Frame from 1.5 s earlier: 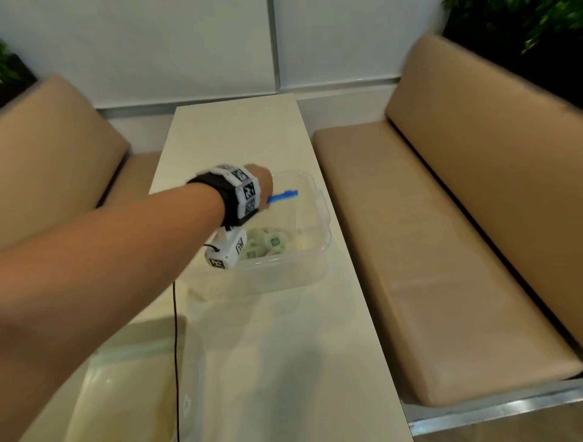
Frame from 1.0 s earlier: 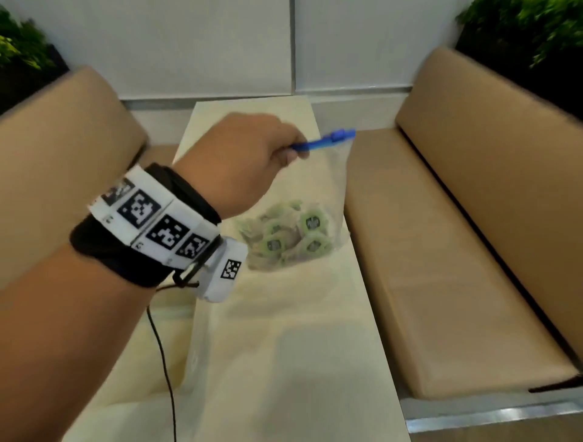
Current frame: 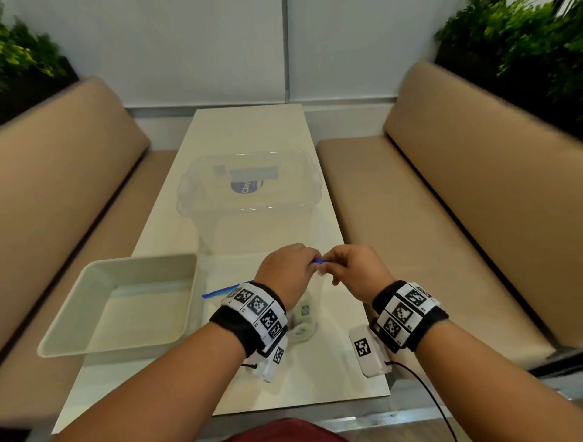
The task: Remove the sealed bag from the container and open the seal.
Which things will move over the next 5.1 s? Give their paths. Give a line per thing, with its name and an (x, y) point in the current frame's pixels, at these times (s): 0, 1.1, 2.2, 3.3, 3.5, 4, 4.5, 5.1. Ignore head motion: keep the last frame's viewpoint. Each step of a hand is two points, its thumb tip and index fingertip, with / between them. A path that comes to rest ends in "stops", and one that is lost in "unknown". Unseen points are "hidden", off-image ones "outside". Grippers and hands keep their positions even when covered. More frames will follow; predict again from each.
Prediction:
clear zip bag with blue seal: (302, 312) (279, 293) (283, 298) (280, 291) (282, 297) (275, 301) stops
left hand: (320, 258)/(320, 259) (257, 248)/(229, 275) (264, 259)/(268, 251) (268, 300)/(256, 254) (275, 321)/(258, 271) (259, 274)/(257, 283) (254, 273)/(244, 288) (266, 317)/(269, 276)
right hand: (322, 267)/(323, 273) (284, 261)/(287, 247) (288, 248)/(289, 253) (301, 301)/(290, 277) (302, 308)/(291, 284) (290, 308)/(275, 261) (299, 297)/(291, 265) (289, 317)/(283, 280)

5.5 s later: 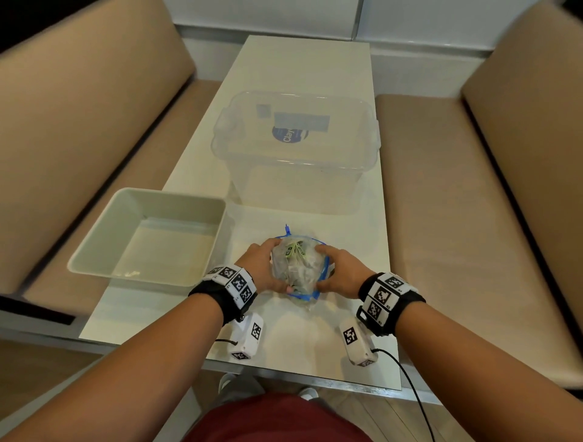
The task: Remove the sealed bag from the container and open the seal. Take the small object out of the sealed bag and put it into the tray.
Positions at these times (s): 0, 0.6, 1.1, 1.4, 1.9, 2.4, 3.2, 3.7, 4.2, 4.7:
clear zip bag with blue seal: (299, 268) (297, 263) (301, 266) (302, 268) (304, 265) (296, 246) stops
small green-labelled tea bag: hidden hidden hidden hidden hidden (309, 248) (248, 176) (199, 201) (223, 227) (223, 223)
small green-labelled tea bag: hidden hidden hidden (304, 244) (316, 219) (332, 225) (267, 214) (231, 208) (230, 224) (234, 220)
left hand: (298, 297)/(287, 244) (275, 229)/(279, 228) (295, 232)/(292, 231) (294, 252)/(292, 257) (299, 227)/(300, 229) (309, 250)/(308, 238) (241, 177)/(240, 168) (186, 212)/(185, 208) (210, 232)/(202, 235) (208, 235)/(200, 235)
right hand: (313, 288)/(317, 249) (314, 238)/(314, 241) (320, 239)/(313, 238) (321, 242)/(309, 235) (326, 219)/(330, 222) (338, 218)/(335, 219) (238, 178)/(245, 182) (213, 211)/(228, 201) (216, 226)/(230, 218) (218, 226)/(231, 213)

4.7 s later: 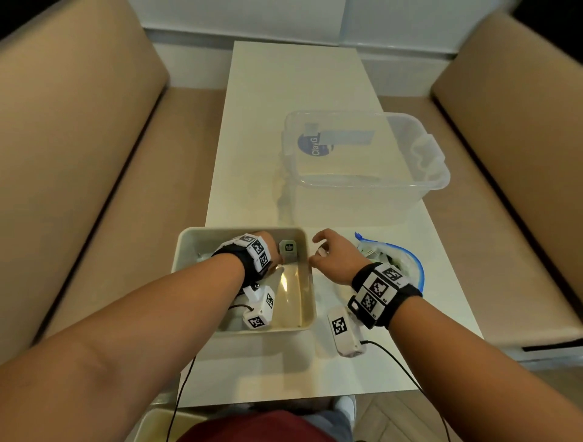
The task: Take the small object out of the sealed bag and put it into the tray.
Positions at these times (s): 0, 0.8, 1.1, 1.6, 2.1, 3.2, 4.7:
small green-labelled tea bag: (322, 249) (308, 224) (303, 221) (283, 258) (288, 257) hidden (300, 266)
left hand: (278, 265)/(269, 266) (310, 216)/(307, 212) (298, 235)/(291, 231) (297, 268)/(268, 271) (282, 264)/(267, 265) (382, 254)/(385, 257) (315, 217)/(314, 215)
right hand: (308, 258)/(313, 241) (306, 227)/(315, 231) (304, 226)/(304, 227) (310, 256)/(309, 243) (319, 243)/(320, 233) (394, 273)/(391, 260) (307, 236)/(305, 232)

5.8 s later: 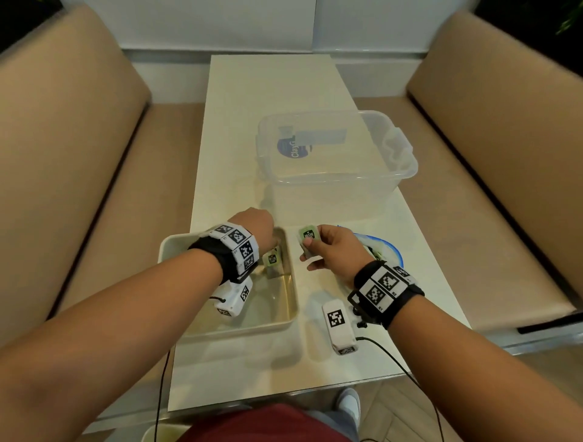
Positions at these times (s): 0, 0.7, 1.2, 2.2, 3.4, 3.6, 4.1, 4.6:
small green-labelled tea bag: (309, 239) (289, 231) (272, 262) (278, 262) stops
small green-labelled tea bag: hidden hidden hidden hidden (379, 244) (379, 245) (373, 241) (327, 224)
small green-labelled tea bag: hidden hidden hidden hidden (396, 231) (395, 233) (396, 238) (358, 211)
left hand: (277, 238)/(265, 242) (282, 225)/(282, 219) (264, 272)/(258, 265) (360, 250)/(356, 257) (363, 240)/(363, 242) (369, 242)/(367, 238) (369, 238)/(364, 237) (322, 214)/(319, 211)
right hand: (305, 239)/(303, 243) (283, 241)/(288, 237) (288, 266)/(291, 253) (381, 253)/(372, 251) (377, 240)/(373, 236) (374, 239)/(378, 242) (372, 243)/(384, 246) (349, 214)/(338, 217)

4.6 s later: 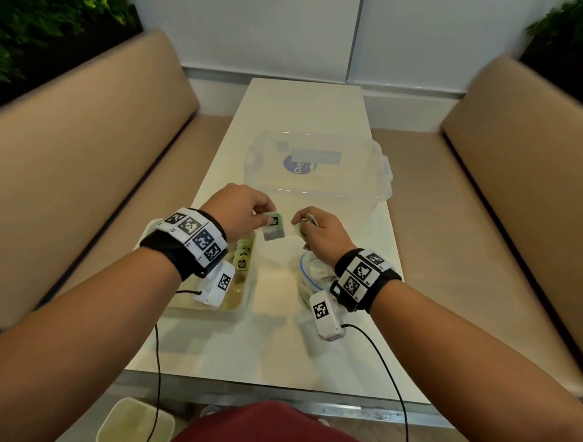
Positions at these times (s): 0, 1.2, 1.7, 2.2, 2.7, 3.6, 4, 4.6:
small green-labelled tea bag: (273, 226) (246, 273) (233, 269) (233, 269) hidden hidden hidden hidden
small green-labelled tea bag: (308, 221) (269, 246) (262, 240) (249, 234) (234, 281) (233, 274) (233, 274) hidden
small green-labelled tea bag: hidden (287, 242) (284, 237) (271, 235) (276, 231) (261, 235) (255, 233) (238, 288)
left hand: (274, 217)/(273, 215) (238, 267)/(234, 262) (254, 242)/(251, 233) (247, 227)/(248, 224) (233, 274)/(236, 268) (257, 229)/(257, 223) (252, 225)/(254, 223) (232, 280)/(235, 276)
right hand: (305, 224)/(294, 224) (277, 247)/(274, 246) (267, 238)/(270, 231) (254, 241)/(257, 233) (273, 237)/(277, 237) (260, 239)/(265, 236) (248, 241)/(251, 242) (255, 269)/(255, 262)

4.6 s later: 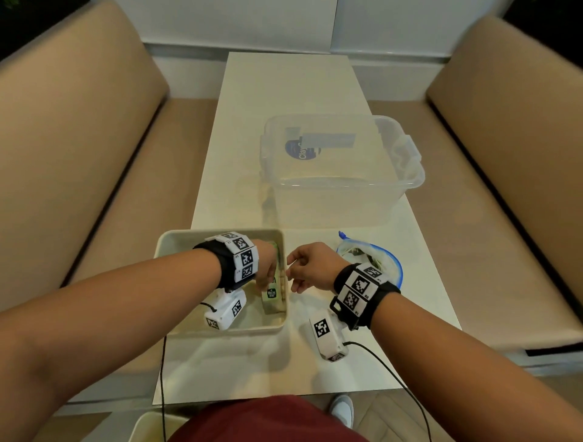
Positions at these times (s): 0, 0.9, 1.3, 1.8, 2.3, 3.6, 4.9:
clear zip bag with blue seal: (371, 261) (371, 261) (371, 261) (390, 279) (369, 271) stops
small green-labelled tea bag: hidden hidden hidden hidden hidden (292, 248) (272, 310)
small green-labelled tea bag: hidden hidden hidden (389, 240) (414, 240) (317, 238) (306, 259)
left hand: (264, 289)/(265, 282) (360, 255)/(359, 256) (361, 265)/(353, 270) (364, 233)/(362, 235) (355, 253)/(351, 258) (287, 240)/(283, 235) (271, 300)/(268, 294)
right hand: (292, 275)/(288, 266) (379, 263)/(371, 260) (382, 276)/(384, 269) (394, 245)/(392, 249) (411, 247)/(416, 244) (293, 242)/(295, 243) (308, 256)/(305, 263)

